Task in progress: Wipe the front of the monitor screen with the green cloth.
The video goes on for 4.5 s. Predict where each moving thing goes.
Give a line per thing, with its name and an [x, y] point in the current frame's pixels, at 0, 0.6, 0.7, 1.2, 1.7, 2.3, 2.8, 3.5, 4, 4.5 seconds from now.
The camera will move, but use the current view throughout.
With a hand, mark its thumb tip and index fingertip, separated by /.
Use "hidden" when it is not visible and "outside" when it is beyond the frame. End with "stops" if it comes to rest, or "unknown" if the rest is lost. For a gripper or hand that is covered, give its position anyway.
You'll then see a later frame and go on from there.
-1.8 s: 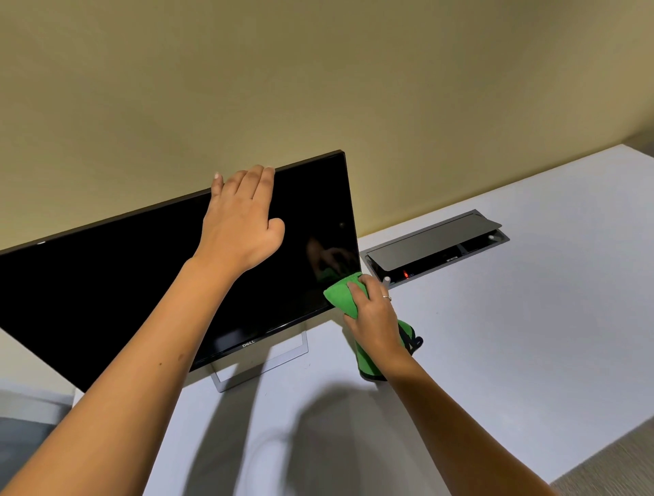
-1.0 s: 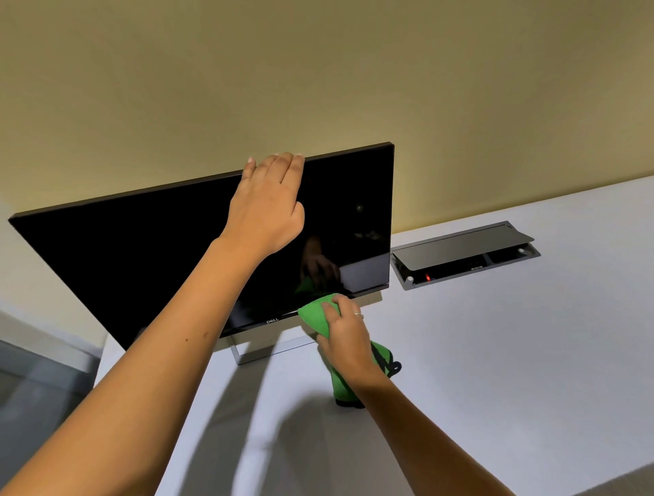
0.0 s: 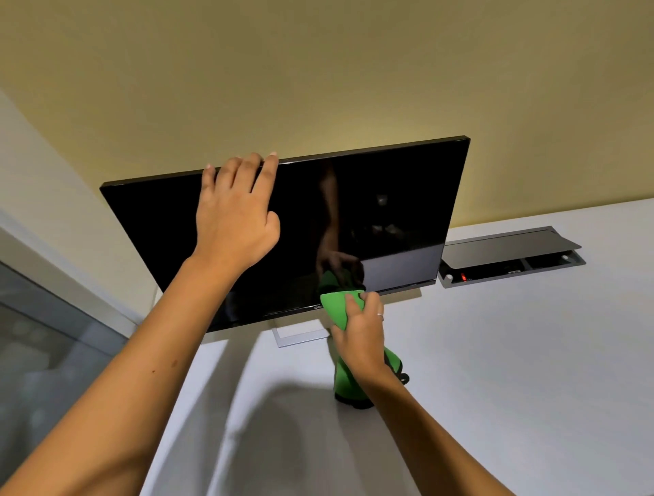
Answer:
green cloth with black trim: [347, 343] [339, 335] [344, 324] [304, 334] [421, 320] [371, 337] [308, 349] [280, 356] [264, 363] [239, 367]
left hand: [263, 214]/[266, 159] [202, 211]/[207, 162] [183, 215]/[190, 167] [180, 217]/[185, 168] [241, 212]/[239, 158] [243, 220]/[242, 159] [197, 225]/[191, 163] [156, 315]/[175, 299] [154, 323]/[178, 307] [161, 323]/[182, 307]
right hand: [334, 322]/[349, 295] [331, 328]/[345, 296] [334, 321]/[348, 289] [290, 341]/[293, 310] [416, 305]/[427, 276] [352, 326]/[360, 296] [296, 345]/[297, 316] [266, 350]/[267, 323] [262, 359]/[256, 331] [225, 360]/[222, 333]

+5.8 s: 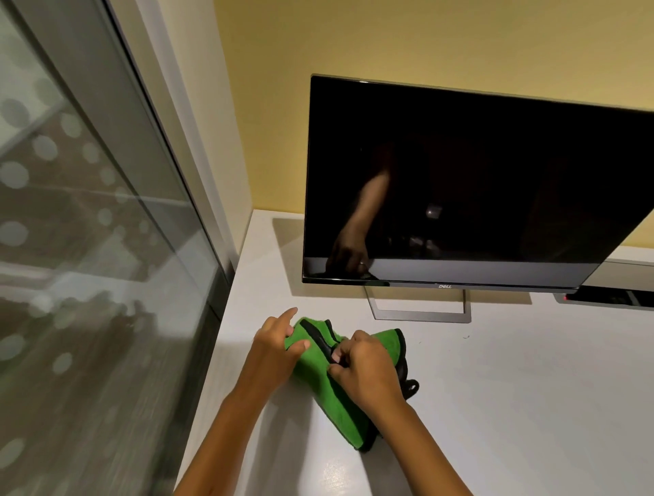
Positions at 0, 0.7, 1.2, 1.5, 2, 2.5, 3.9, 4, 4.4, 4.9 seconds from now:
green cloth with black trim: [337, 387] [354, 308] [351, 311] [347, 314] [337, 319] [360, 325] [358, 327] [354, 327] [366, 328] [410, 332]
left hand: [307, 339]/[298, 309] [288, 279]/[292, 283] [284, 257]/[279, 239] [291, 161]/[277, 109] [389, 123]/[395, 76] [379, 135]/[391, 83] [372, 142]/[390, 84] [371, 142]/[390, 84] [374, 143]/[392, 85] [387, 141]/[401, 81]
right hand: [331, 359]/[331, 358] [315, 293]/[325, 274] [319, 299]/[327, 278] [332, 300]/[325, 273] [333, 303]/[320, 273] [377, 304]/[369, 277] [332, 298]/[319, 273] [333, 299]/[320, 276] [401, 307]/[390, 285] [459, 315]/[457, 287]

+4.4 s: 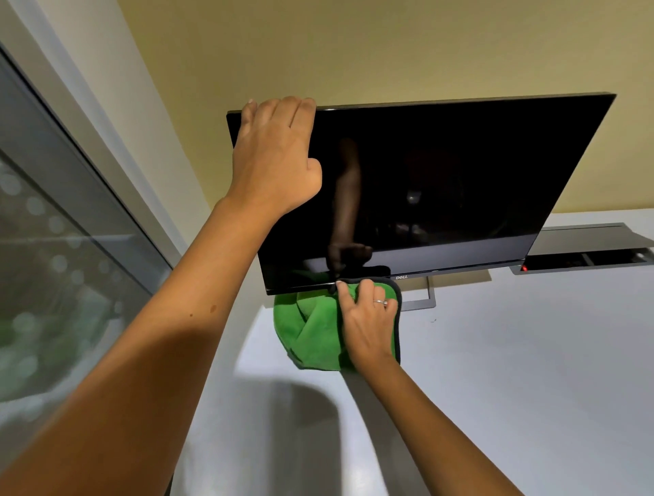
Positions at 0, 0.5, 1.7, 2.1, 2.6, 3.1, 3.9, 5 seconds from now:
green cloth with black trim: [331, 327] [375, 324] [433, 318] [429, 318] [459, 313] [466, 313] [471, 312] [449, 317]
left hand: [296, 160]/[305, 107] [307, 157]/[311, 102] [470, 152]/[479, 97] [469, 153]/[477, 97] [469, 153]/[477, 98] [497, 155]/[508, 94] stops
right hand: [360, 303]/[349, 284] [417, 301]/[411, 275] [475, 304]/[466, 271] [467, 301]/[453, 277] [525, 307]/[519, 272] [534, 300]/[532, 265] [497, 274]/[501, 277] [465, 291]/[457, 286]

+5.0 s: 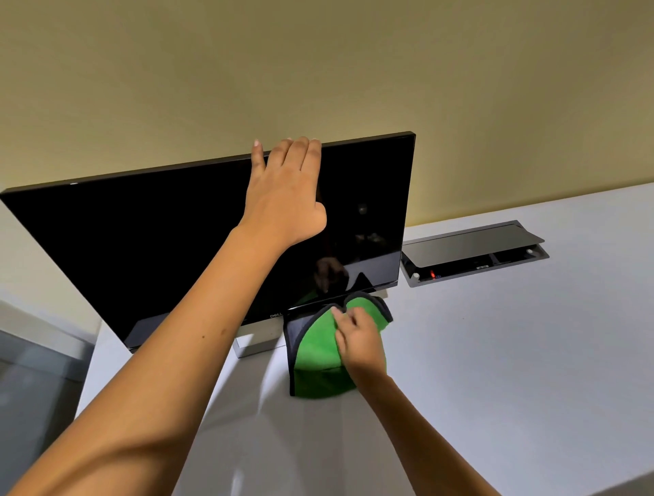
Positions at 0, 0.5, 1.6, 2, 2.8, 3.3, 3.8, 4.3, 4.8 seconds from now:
green cloth with black trim: [327, 348] [341, 334] [297, 347] [268, 356] [214, 377] [202, 395] [187, 382] [178, 379] [171, 383]
left hand: [307, 202]/[312, 141] [308, 202]/[311, 141] [277, 203]/[287, 141] [130, 229]/[132, 170] [118, 375]/[121, 349] [169, 363]/[169, 368] [122, 367]/[125, 371] [114, 355]/[113, 342] [130, 344]/[133, 359]
right hand: [339, 319]/[337, 313] [385, 282]/[384, 284] [311, 305]/[313, 305] [269, 319]/[267, 320] [190, 339]/[188, 343] [184, 369]/[194, 362] [79, 188]/[78, 168] [99, 182]/[120, 165] [110, 190]/[116, 162]

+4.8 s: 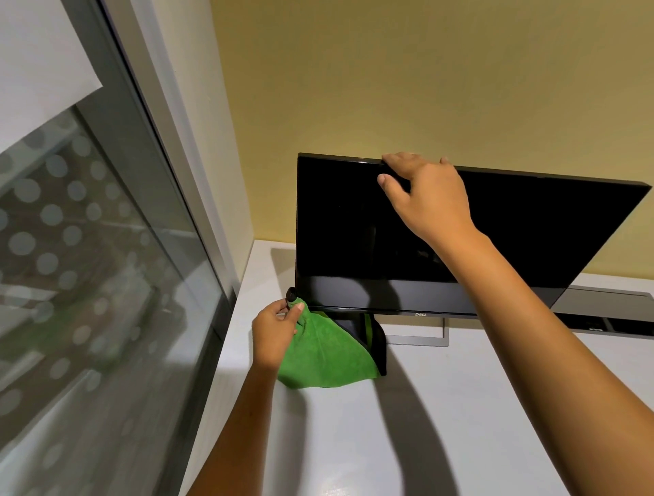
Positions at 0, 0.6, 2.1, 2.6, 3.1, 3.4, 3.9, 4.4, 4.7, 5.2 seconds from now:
green cloth with black trim: [327, 348] [328, 350] [292, 334] [294, 330] [307, 288] [300, 335] [301, 335] [303, 280] [306, 272] [278, 226]
left hand: [301, 302]/[297, 316] [298, 306]/[289, 321] [297, 267]/[288, 257] [297, 248]/[286, 241] [297, 195]/[285, 185] [296, 289]/[287, 282] [296, 290]/[286, 284] [300, 171]/[286, 159] [303, 164]/[306, 144] [344, 170]/[352, 152]
right hand: [386, 173]/[386, 149] [386, 178]/[386, 150] [389, 181]/[386, 152] [392, 182]/[386, 152] [391, 183]/[385, 153] [389, 182]/[383, 154] [393, 182]/[386, 153] [400, 181]/[387, 150] [404, 184]/[390, 148] [421, 189]/[403, 153]

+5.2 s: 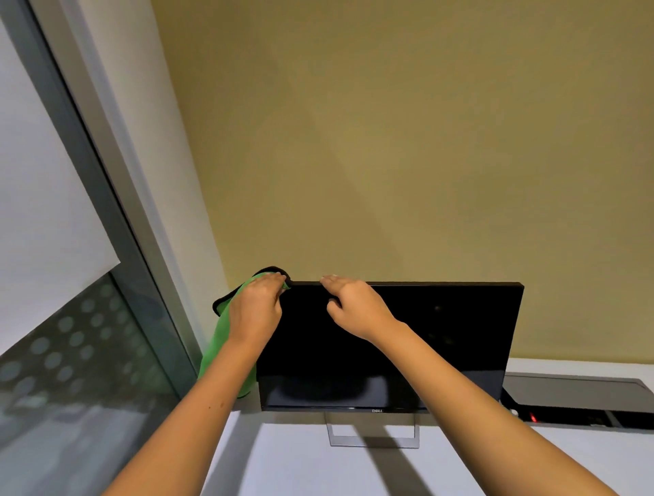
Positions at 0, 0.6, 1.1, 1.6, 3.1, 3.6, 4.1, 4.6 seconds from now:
green cloth with black trim: [227, 335] [315, 337] [367, 318] [401, 375] [502, 383] [528, 376] [511, 461] [518, 398]
left hand: [277, 291]/[284, 277] [344, 246]/[345, 242] [365, 288]/[357, 294] [359, 311]/[353, 319] [461, 306]/[462, 268] [507, 289]/[510, 280] [501, 287]/[511, 279] [507, 287]/[508, 283]
right hand: [332, 300]/[321, 275] [344, 268]/[353, 249] [402, 240]/[409, 228] [369, 275]/[359, 260] [532, 298]/[525, 274] [526, 302]/[524, 285] [509, 405]/[504, 390] [521, 338]/[521, 316]

